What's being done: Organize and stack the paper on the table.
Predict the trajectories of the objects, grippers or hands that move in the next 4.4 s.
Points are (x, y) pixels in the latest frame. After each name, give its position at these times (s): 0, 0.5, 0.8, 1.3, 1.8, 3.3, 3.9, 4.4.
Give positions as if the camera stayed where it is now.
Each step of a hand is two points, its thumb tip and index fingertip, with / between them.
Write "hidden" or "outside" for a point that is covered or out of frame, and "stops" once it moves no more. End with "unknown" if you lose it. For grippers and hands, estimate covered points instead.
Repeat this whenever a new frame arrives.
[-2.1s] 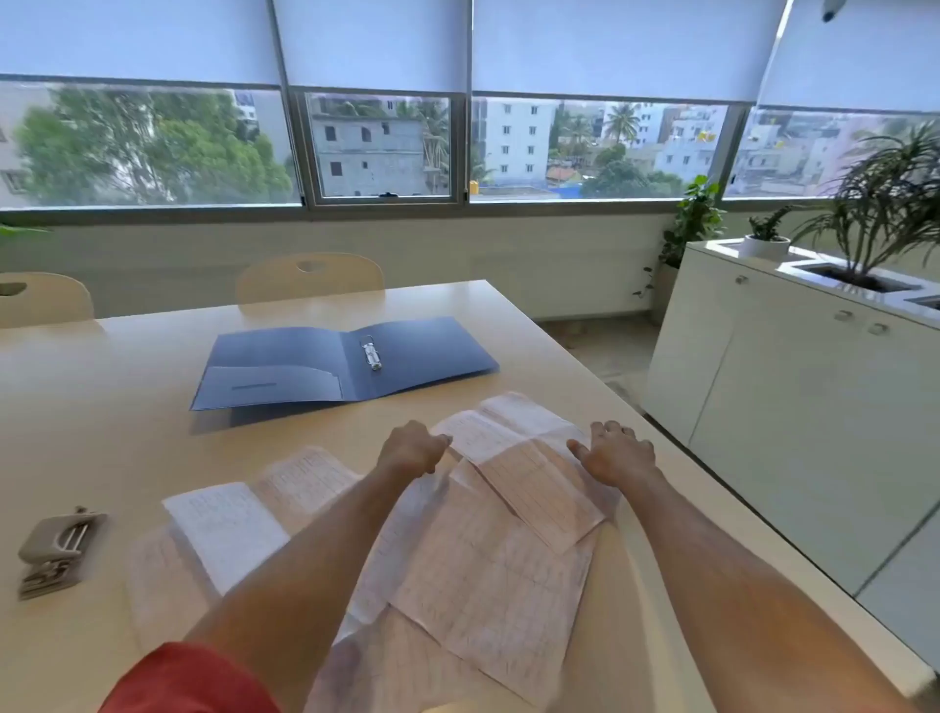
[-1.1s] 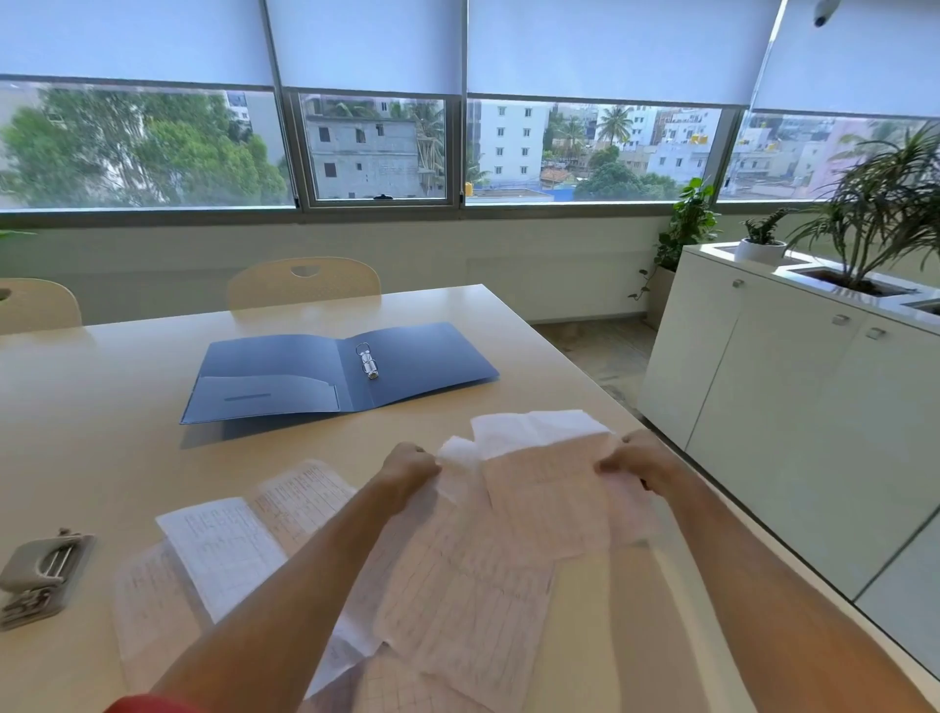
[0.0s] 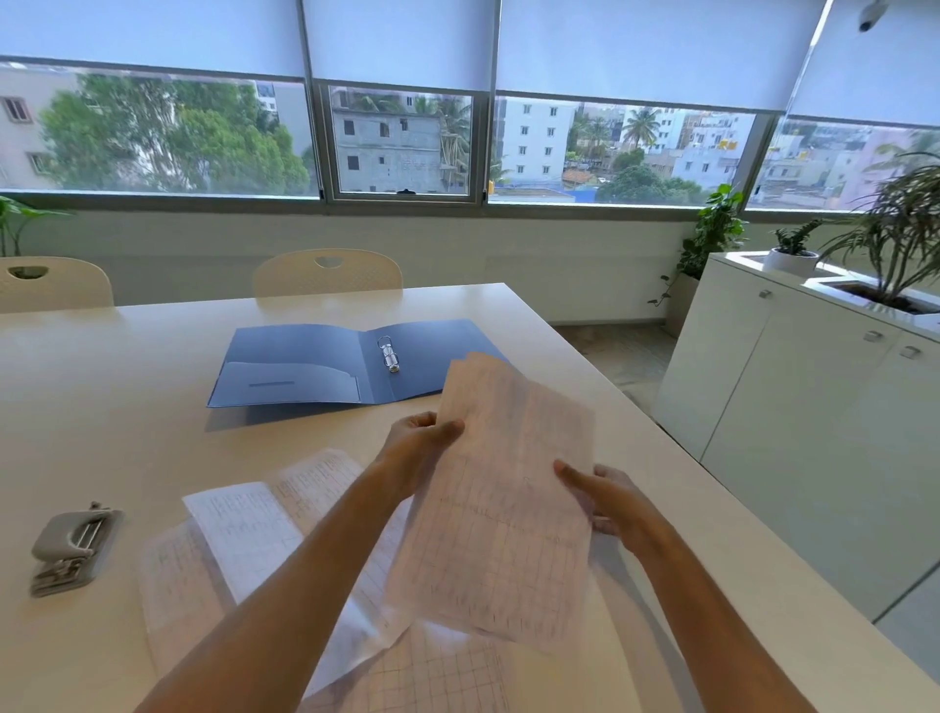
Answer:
printed paper sheets: (502, 497) (538, 452) (556, 439) (617, 405) (617, 421) (580, 410) (567, 425) (530, 443)
printed paper sheet: (455, 508) (451, 454) (448, 418) (466, 396) (507, 407) hidden hidden hidden
left hand: (469, 425)/(460, 430) (456, 388)/(465, 399) (461, 376)/(461, 386) (443, 368)/(455, 370) (470, 362)/(485, 366) (519, 410)/(520, 397) (511, 409)/(514, 409) (430, 402)/(444, 425)
right hand: (552, 465)/(559, 479) (598, 419)/(592, 421) (620, 412)/(604, 405) (686, 393)/(675, 387) (653, 384)/(644, 373) (611, 425)/(618, 420) (609, 419)/(610, 426) (571, 417)/(576, 420)

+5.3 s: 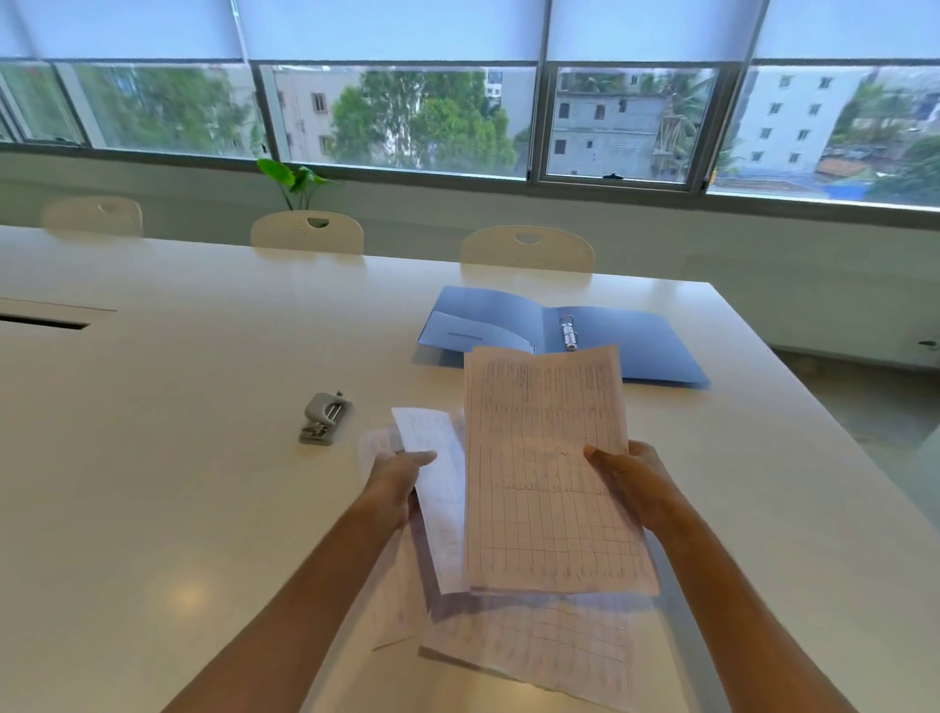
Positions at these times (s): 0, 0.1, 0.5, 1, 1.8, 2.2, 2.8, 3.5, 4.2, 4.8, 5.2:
printed paper sheets: (549, 473) (549, 475) (572, 435) (658, 416) (816, 467) (788, 471) (721, 419) (628, 453) (595, 460) (649, 372) (640, 416)
creased paper sheet: (441, 492) (443, 488) (468, 456) hidden hidden hidden hidden hidden hidden hidden hidden
printed paper sheet: (536, 639) (536, 639) (536, 639) (536, 639) (536, 639) (536, 639) (536, 639) (502, 572) (494, 478) hidden hidden
left hand: (436, 461)/(433, 462) (433, 458)/(434, 458) (476, 394)/(488, 399) (589, 399)/(592, 391) (741, 443)/(733, 425) (701, 445)/(703, 437) (519, 471)/(496, 427) (501, 469)/(491, 461) (507, 391)/(531, 406) (576, 363)/(579, 353) (588, 413)/(590, 396)
right hand: (587, 453)/(586, 454) (584, 455)/(585, 457) (616, 431)/(605, 430) (709, 420)/(716, 406) (876, 495)/(896, 484) (852, 489)/(869, 488) (770, 432)/(775, 431) (665, 455)/(663, 455) (639, 464)/(634, 448) (687, 417)/(703, 400) (677, 426)/(688, 420)

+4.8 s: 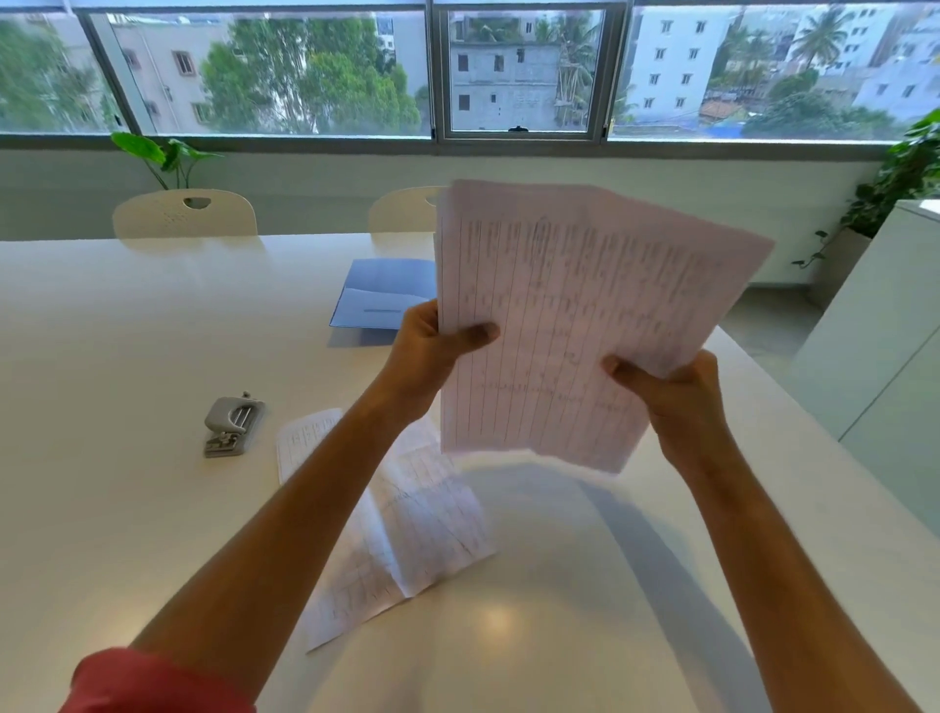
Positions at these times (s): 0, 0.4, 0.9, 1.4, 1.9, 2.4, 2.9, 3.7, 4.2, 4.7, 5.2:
printed paper sheets: (566, 323) (563, 370) (530, 367) (457, 375) (428, 404) (435, 421) (456, 400) (462, 371) (415, 342) (467, 397) (466, 441)
creased paper sheet: (389, 517) (389, 517) (389, 517) (362, 529) (319, 532) (313, 553) (426, 575) hidden hidden hidden hidden
left hand: (492, 325)/(493, 313) (512, 374)/(512, 357) (454, 356)/(465, 362) (338, 447)/(283, 412) (313, 450)/(279, 409) (349, 394)/(354, 382) (392, 378)/(393, 363) (407, 394)/(404, 372) (389, 373)/(373, 360) (329, 388)/(356, 377) (378, 435)/(395, 422)
right hand: (606, 363)/(619, 344) (598, 374)/(608, 366) (585, 353)/(582, 360) (502, 348)/(501, 351) (470, 381)/(467, 379) (473, 398)/(473, 390) (501, 366)/(536, 321) (510, 395)/(508, 390) (521, 415)/(510, 398) (533, 418)/(533, 396) (544, 414)/(534, 404)

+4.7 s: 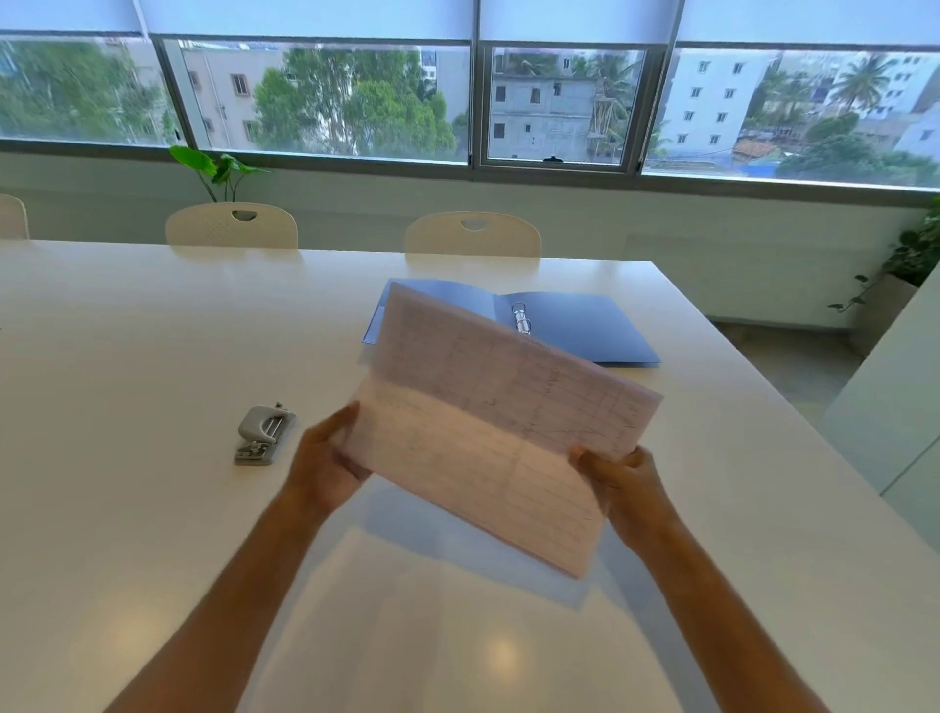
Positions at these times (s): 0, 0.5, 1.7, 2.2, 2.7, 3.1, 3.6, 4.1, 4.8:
printed paper sheets: (499, 426) (496, 472) (508, 432) (514, 426) (501, 411) (519, 463) (541, 352) (527, 396) (513, 384)
left hand: (362, 406)/(390, 397) (410, 459)/(424, 446) (424, 455)/(427, 424) (430, 436)/(433, 409) (454, 432)/(456, 425) (364, 396)/(434, 421) (476, 379)/(483, 377) (480, 418)/(477, 414) (469, 422)/(470, 403)
right hand: (567, 453)/(568, 430) (578, 451)/(568, 439) (583, 461)/(584, 433) (595, 443)/(599, 424) (561, 431)/(546, 425) (575, 444)/(568, 428) (595, 401)/(583, 378) (574, 433)/(573, 412) (551, 426)/(559, 398)

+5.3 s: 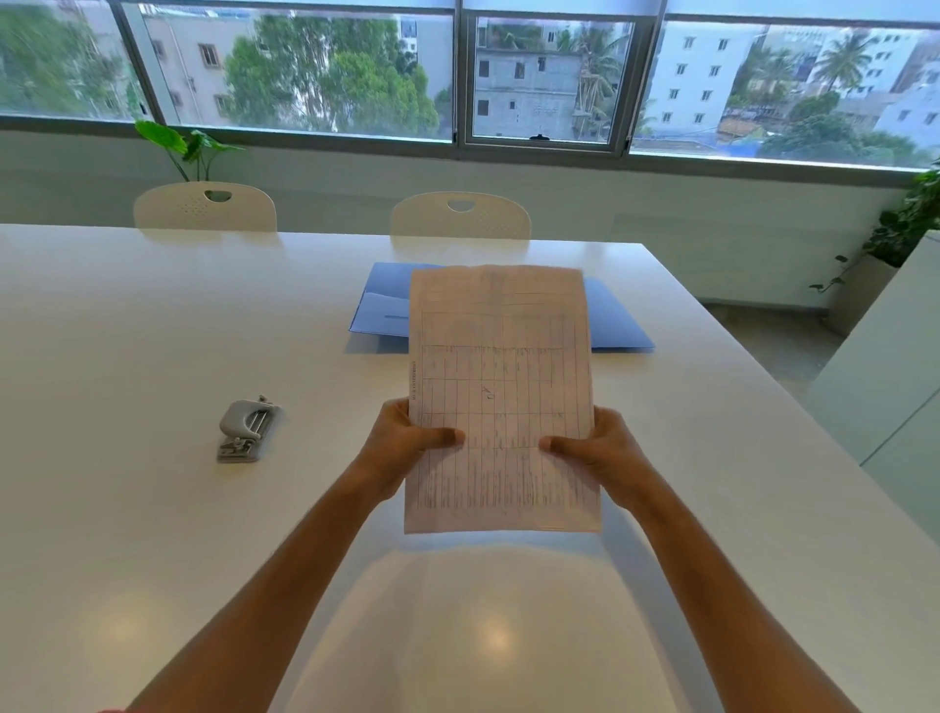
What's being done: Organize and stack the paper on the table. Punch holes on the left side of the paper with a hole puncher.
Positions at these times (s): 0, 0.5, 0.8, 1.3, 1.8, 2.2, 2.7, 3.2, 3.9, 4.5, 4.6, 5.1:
printed paper sheets: (501, 400) (529, 355) (506, 371) (506, 385) (504, 437) (474, 474) (471, 464) (467, 459) (459, 462) (496, 449) (507, 445) (554, 450)
gray metal hole punch: (247, 429) (247, 429) (247, 429) (247, 429) (247, 429) (247, 429) (247, 429) (245, 431) (258, 425) (352, 419) (368, 422) (443, 426)
left hand: (462, 436)/(461, 412) (465, 402)/(471, 384) (465, 416)/(467, 403) (463, 429)/(467, 412) (452, 441)/(464, 437) (429, 462)/(437, 462) (338, 421)/(341, 426) (239, 381)/(238, 389) (264, 408)/(248, 412) (349, 415)/(356, 416) (365, 418)/(372, 421) (442, 423)/(443, 423)
right hand: (539, 441)/(540, 419) (559, 402)/(557, 380) (545, 419)/(546, 416) (561, 396)/(554, 400) (560, 413)/(534, 400) (525, 455)/(516, 440) (510, 444)/(500, 425) (503, 438)/(494, 421) (498, 437)/(490, 424) (535, 430)/(518, 410) (546, 424)/(529, 402) (600, 436)/(579, 413)

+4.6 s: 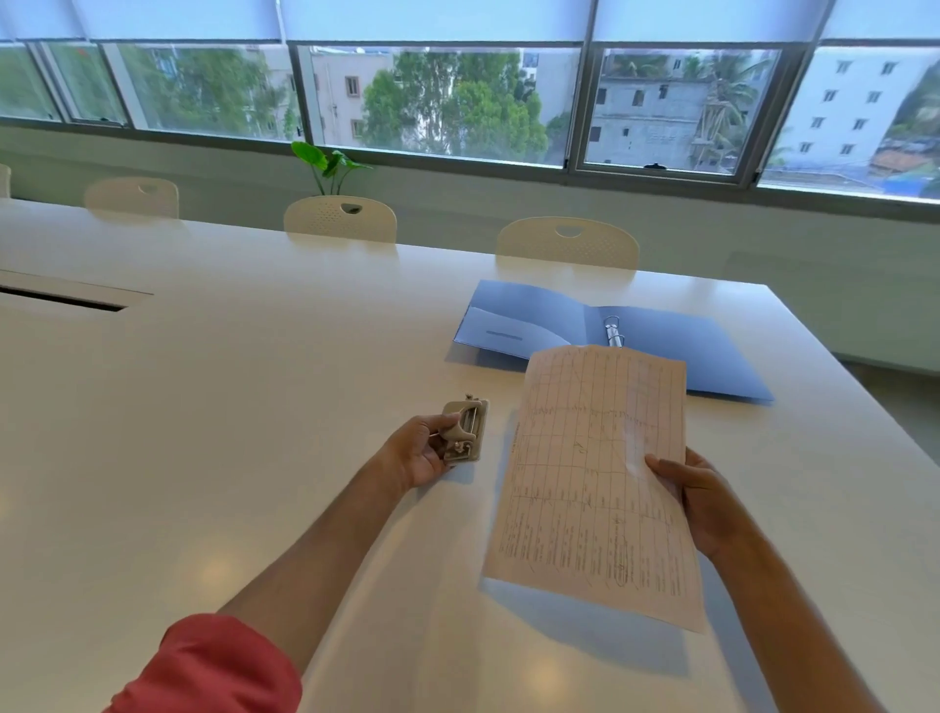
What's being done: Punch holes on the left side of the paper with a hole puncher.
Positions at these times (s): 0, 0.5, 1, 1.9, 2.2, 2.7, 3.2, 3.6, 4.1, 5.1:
printed paper sheets: (599, 476) (650, 492) (672, 503) (655, 517) (653, 511) (655, 511) (644, 502) (648, 505) (645, 513) (619, 517)
gray metal hole punch: (463, 429) (535, 446) (557, 464) (545, 456) (547, 456) (545, 456) (550, 461) (549, 462) (549, 463) (531, 458)
left hand: (461, 425)/(466, 429) (536, 443)/(535, 443) (559, 460)/(560, 462) (544, 449)/(544, 450) (549, 452)/(548, 452) (547, 454)/(546, 451) (548, 458)/(550, 458) (550, 460)/(551, 459) (549, 460)/(551, 459) (527, 459)/(528, 450)
right hand: (646, 463)/(628, 437) (705, 486)/(682, 458) (734, 499)/(707, 470) (708, 510)/(697, 491) (709, 502)/(698, 483) (705, 501)/(695, 485) (698, 494)/(685, 475) (699, 498)/(686, 478) (693, 507)/(681, 486) (675, 507)/(665, 489)

